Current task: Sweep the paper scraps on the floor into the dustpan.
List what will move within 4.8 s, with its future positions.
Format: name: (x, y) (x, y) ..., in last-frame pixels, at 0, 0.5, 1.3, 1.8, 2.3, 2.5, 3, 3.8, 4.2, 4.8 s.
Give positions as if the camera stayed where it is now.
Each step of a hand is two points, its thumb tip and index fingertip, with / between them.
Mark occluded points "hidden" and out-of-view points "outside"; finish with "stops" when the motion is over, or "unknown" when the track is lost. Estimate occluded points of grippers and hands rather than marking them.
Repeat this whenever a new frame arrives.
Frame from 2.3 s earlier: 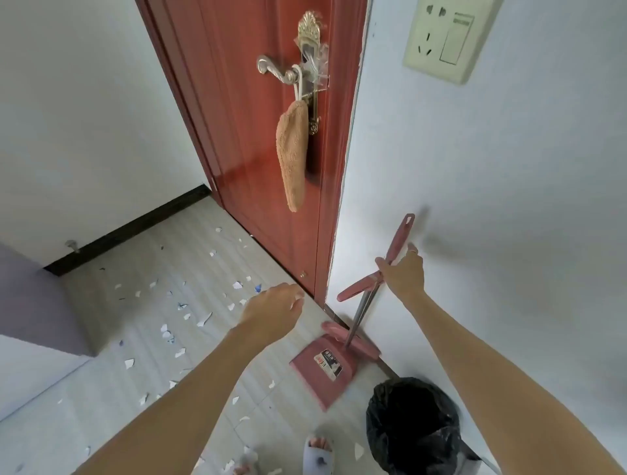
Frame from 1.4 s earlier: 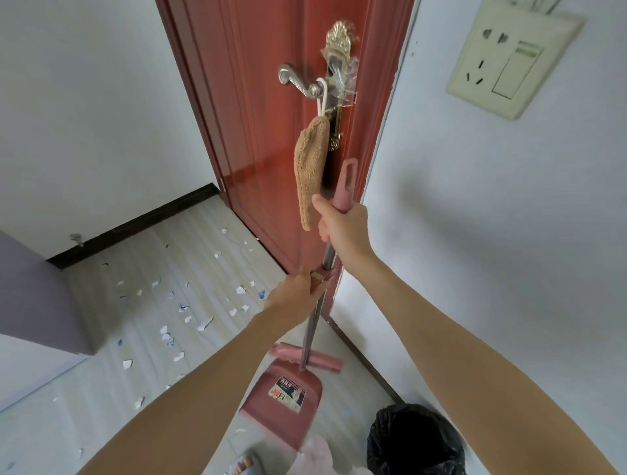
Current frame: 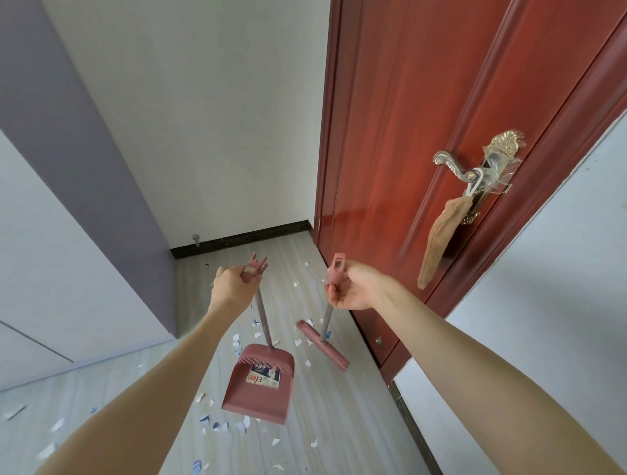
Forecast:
pink broom: (328, 311) (323, 296) (321, 343) (323, 353) (321, 308) (312, 291) (314, 239) (311, 235) (314, 254) (294, 237)
pink long-handled dustpan: (263, 367) (271, 394) (265, 392) (266, 390) (251, 357) (239, 331) (246, 261) (258, 225) (254, 232) (234, 235)
white and blue paper scraps: (238, 345) (238, 345) (238, 345) (238, 345) (238, 345) (238, 345) (238, 345) (238, 345) (238, 345) (254, 314)
left hand: (255, 274)/(252, 277) (238, 307)/(229, 310) (245, 353)/(225, 368) (268, 382)/(258, 361) (237, 308)/(224, 319) (227, 287)/(223, 296) (235, 230)/(234, 238) (247, 206)/(243, 215) (245, 211)/(241, 218) (231, 205)/(226, 213)
right hand: (327, 274)/(326, 280) (334, 293)/(334, 299) (336, 365)/(332, 375) (333, 378)/(338, 389) (338, 347)/(334, 353) (332, 323)/(326, 328) (326, 257)/(323, 257) (323, 242)/(324, 246) (323, 266)/(327, 268) (310, 245)/(305, 245)

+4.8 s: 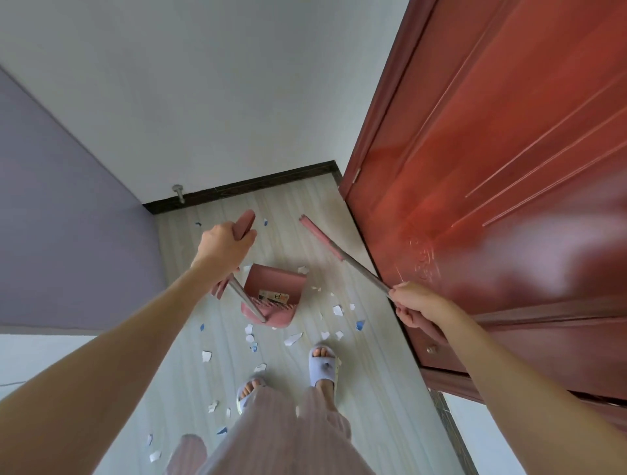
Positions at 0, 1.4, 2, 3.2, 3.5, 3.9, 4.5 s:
pink broom: (365, 272) (268, 211) (241, 268) (186, 252) (211, 299) (250, 368) (285, 350)
pink long-handled dustpan: (265, 298) (168, 275) (122, 313) (97, 318) (88, 378) (98, 474) outside
white and blue paper scraps: (279, 333) (241, 301) (227, 317) (221, 308) (218, 336) (236, 378) (251, 383)
left hand: (253, 228)/(244, 242) (134, 225)/(132, 243) (88, 244)/(84, 268) (72, 266)/(59, 286) (57, 303)/(42, 332) (49, 379)/(35, 419) (84, 448)/outside
right hand: (401, 299)/(395, 304) (291, 226)/(288, 235) (275, 271)/(270, 274) (222, 261)/(226, 261) (257, 304)/(260, 304) (301, 372)/(298, 368) (317, 381)/(320, 378)

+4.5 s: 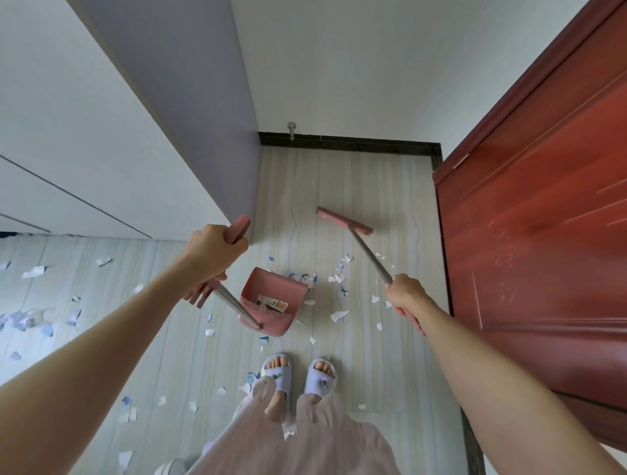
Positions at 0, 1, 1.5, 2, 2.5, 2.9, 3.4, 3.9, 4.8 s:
pink broom: (372, 259) (437, 296) (437, 334) (410, 440) (446, 410) (423, 458) outside outside outside
pink long-handled dustpan: (265, 305) (302, 304) (331, 317) (292, 388) (314, 404) (313, 422) outside outside outside
white and blue paper scraps: (325, 284) (346, 322) (356, 334) (338, 397) (336, 413) (340, 430) (347, 474) outside outside
left hand: (241, 239)/(230, 255) (292, 242)/(280, 257) (308, 257)/(298, 275) (288, 307)/(276, 327) (294, 327)/(279, 351) (302, 344)/(287, 367) (356, 391)/(334, 412) outside outside
right hand: (395, 291)/(394, 294) (453, 334)/(451, 346) (459, 378)/(454, 388) outside (450, 446)/(443, 467) outside outside outside outside

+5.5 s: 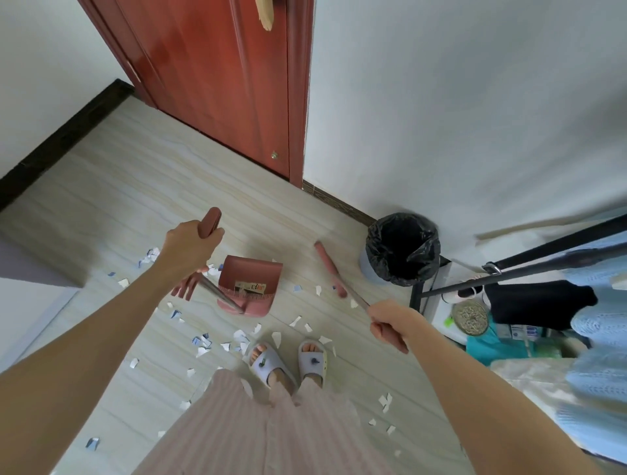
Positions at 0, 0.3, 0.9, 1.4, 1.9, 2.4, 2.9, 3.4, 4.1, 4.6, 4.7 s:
pink broom: (357, 297) (390, 308) (487, 453) outside outside outside outside outside outside outside outside
pink long-handled dustpan: (242, 288) (278, 300) (402, 385) outside outside outside outside outside outside outside outside
white and blue paper scraps: (216, 338) (243, 350) (302, 321) (302, 321) (302, 321) (302, 321) outside outside outside outside outside
left hand: (220, 229)/(210, 245) (265, 228)/(249, 242) (438, 327)/(420, 329) outside outside outside outside outside outside outside outside
right hand: (380, 320)/(375, 332) (413, 328)/(416, 328) outside outside outside outside outside outside outside outside outside

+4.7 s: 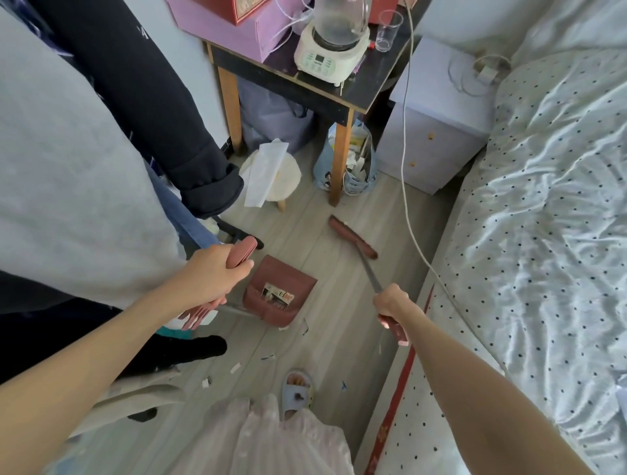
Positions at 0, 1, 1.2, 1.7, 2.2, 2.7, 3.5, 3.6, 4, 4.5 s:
pink broom: (371, 276) outside (364, 469) outside outside outside outside outside outside outside
pink long-handled dustpan: (270, 294) outside outside outside outside outside outside outside outside outside
white and blue paper scraps: (266, 356) outside (281, 445) (261, 402) outside outside outside outside outside outside
left hand: (250, 256)/(233, 274) (170, 416)/(156, 441) (178, 432)/(160, 459) (188, 474)/outside outside outside outside outside outside outside
right hand: (384, 302)/(385, 312) outside outside outside outside outside outside outside outside outside

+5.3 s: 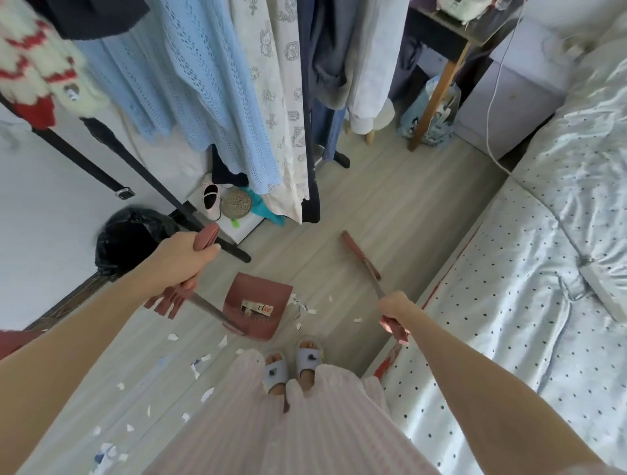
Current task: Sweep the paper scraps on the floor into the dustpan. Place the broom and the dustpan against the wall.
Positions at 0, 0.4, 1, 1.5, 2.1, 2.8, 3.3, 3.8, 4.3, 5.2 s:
pink broom: (376, 285) (375, 331) (262, 350) (239, 302) (180, 338) outside outside outside outside outside
pink long-handled dustpan: (250, 308) (264, 309) (179, 337) (86, 378) (81, 417) outside outside outside outside outside
white and blue paper scraps: (301, 309) (301, 320) (196, 381) (171, 373) (120, 468) outside stops
left hand: (217, 243)/(203, 261) (231, 246)/(217, 263) (124, 268)/(111, 293) (2, 329)/outside outside outside outside outside outside outside
right hand: (381, 312)/(375, 317) (371, 356)/(370, 359) (279, 371)/(274, 374) (259, 304)/(252, 312) (203, 336)/(192, 347) outside outside outside outside outside

